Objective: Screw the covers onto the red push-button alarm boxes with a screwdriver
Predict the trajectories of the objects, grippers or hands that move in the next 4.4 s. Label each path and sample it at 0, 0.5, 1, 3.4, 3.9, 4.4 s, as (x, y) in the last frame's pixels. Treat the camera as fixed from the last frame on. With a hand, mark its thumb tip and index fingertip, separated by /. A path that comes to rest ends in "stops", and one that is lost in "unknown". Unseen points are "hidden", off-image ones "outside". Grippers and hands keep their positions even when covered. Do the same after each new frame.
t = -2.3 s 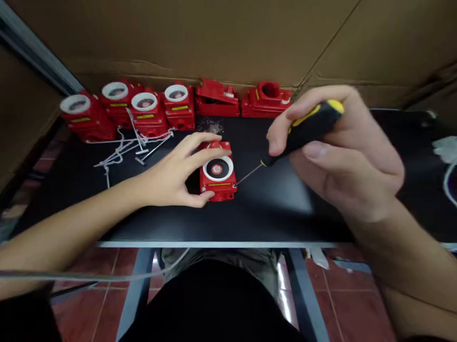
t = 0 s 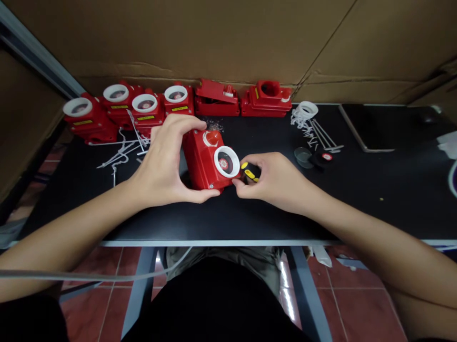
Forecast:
red alarm box with white ring: (211, 160) (207, 158) (207, 156) (217, 165) (219, 171) (218, 178)
black and yellow screwdriver: (251, 174) (252, 168) hidden (328, 110) (335, 120) (342, 90)
left hand: (218, 194)/(208, 130) (221, 189)/(205, 125) (220, 188)/(204, 124) (216, 186)/(210, 137) (210, 204)/(215, 140) (207, 192)/(219, 154)
right hand: (233, 185)/(240, 183) (227, 179)/(239, 164) unknown

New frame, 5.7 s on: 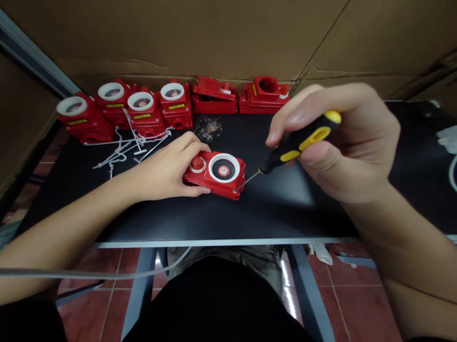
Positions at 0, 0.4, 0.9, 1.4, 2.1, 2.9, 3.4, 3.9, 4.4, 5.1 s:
black and yellow screwdriver: (293, 147) (280, 158) (298, 156) (299, 148) (302, 137) (305, 160) (307, 163) (299, 131) (305, 148) (302, 143)
right hand: (287, 166)/(277, 135) (284, 188)/(274, 140) unknown

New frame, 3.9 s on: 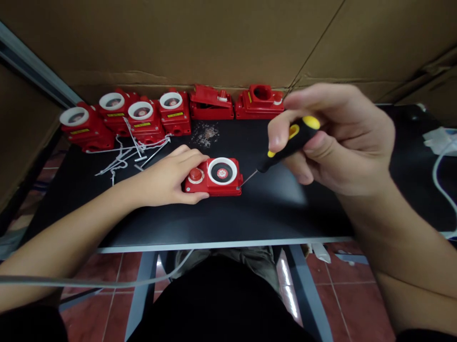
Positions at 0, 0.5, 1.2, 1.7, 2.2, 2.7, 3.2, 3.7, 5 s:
black and yellow screwdriver: (286, 145) (293, 159) (288, 156) (281, 156) (291, 156) (284, 152) (289, 155) (289, 148) (290, 160)
right hand: (300, 162)/(298, 116) (281, 188)/(295, 146) (280, 185)/(291, 147) (274, 170)/(303, 74) (285, 163)/(274, 145) (274, 154)/(283, 122) (291, 147)/(287, 144) (307, 120)/(291, 104) (317, 165)/(301, 120)

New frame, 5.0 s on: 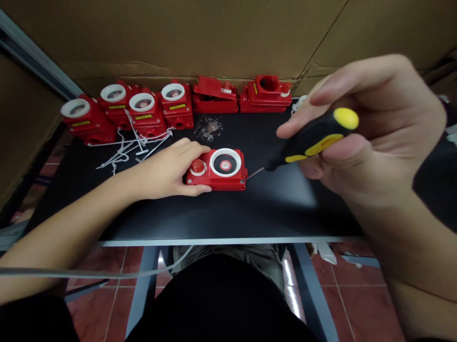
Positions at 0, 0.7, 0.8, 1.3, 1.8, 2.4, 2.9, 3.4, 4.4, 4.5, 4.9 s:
black and yellow screwdriver: (303, 144) (311, 149) (308, 143) (312, 141) (303, 127) (311, 150) (305, 135) (311, 135) (316, 136) (307, 129) (319, 146)

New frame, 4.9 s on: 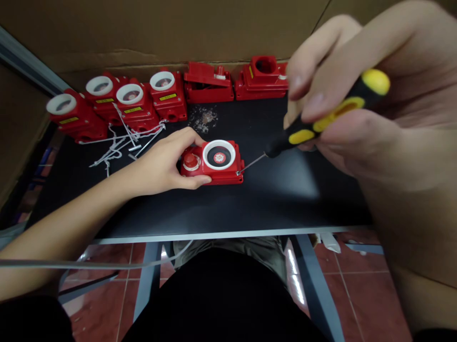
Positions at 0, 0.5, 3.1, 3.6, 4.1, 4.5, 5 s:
red alarm box with white ring: (211, 162) (211, 162) (211, 158) (210, 157) (220, 166) (221, 167) (210, 164)
black and yellow screwdriver: (314, 123) (301, 101) (339, 100) (318, 110) (295, 121) (275, 130) (258, 157)
left hand: (210, 181)/(200, 154) (211, 180)/(200, 155) (203, 178)/(206, 141) (208, 189)/(202, 127) (203, 203)/(224, 137) (196, 189)/(223, 153) (199, 193)/(210, 157)

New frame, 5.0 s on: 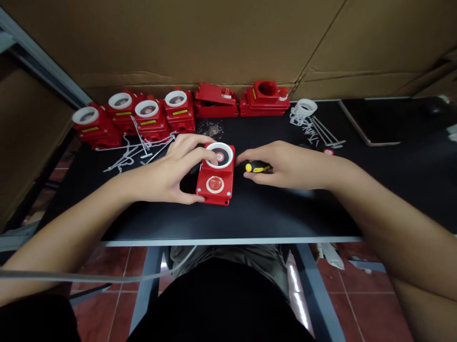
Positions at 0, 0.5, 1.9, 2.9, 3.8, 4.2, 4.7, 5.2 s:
red alarm box with white ring: (216, 173) (219, 181) (217, 182) (221, 188) stops
black and yellow screwdriver: (261, 168) (254, 147) (285, 120) (293, 133) (297, 154) (302, 147) (297, 131) (294, 149)
left hand: (204, 199)/(216, 166) (210, 200)/(212, 168) (218, 199)/(207, 171) (219, 207)/(211, 177) (221, 209)/(212, 177) (220, 207)/(212, 176) stops
right hand: (246, 177)/(228, 173) (246, 155)/(237, 154) (260, 145)/(258, 127) (297, 137)/(293, 107) (249, 178)/(252, 88) (293, 181)/(287, 145) (293, 120)/(296, 109) (322, 147)/(310, 118)

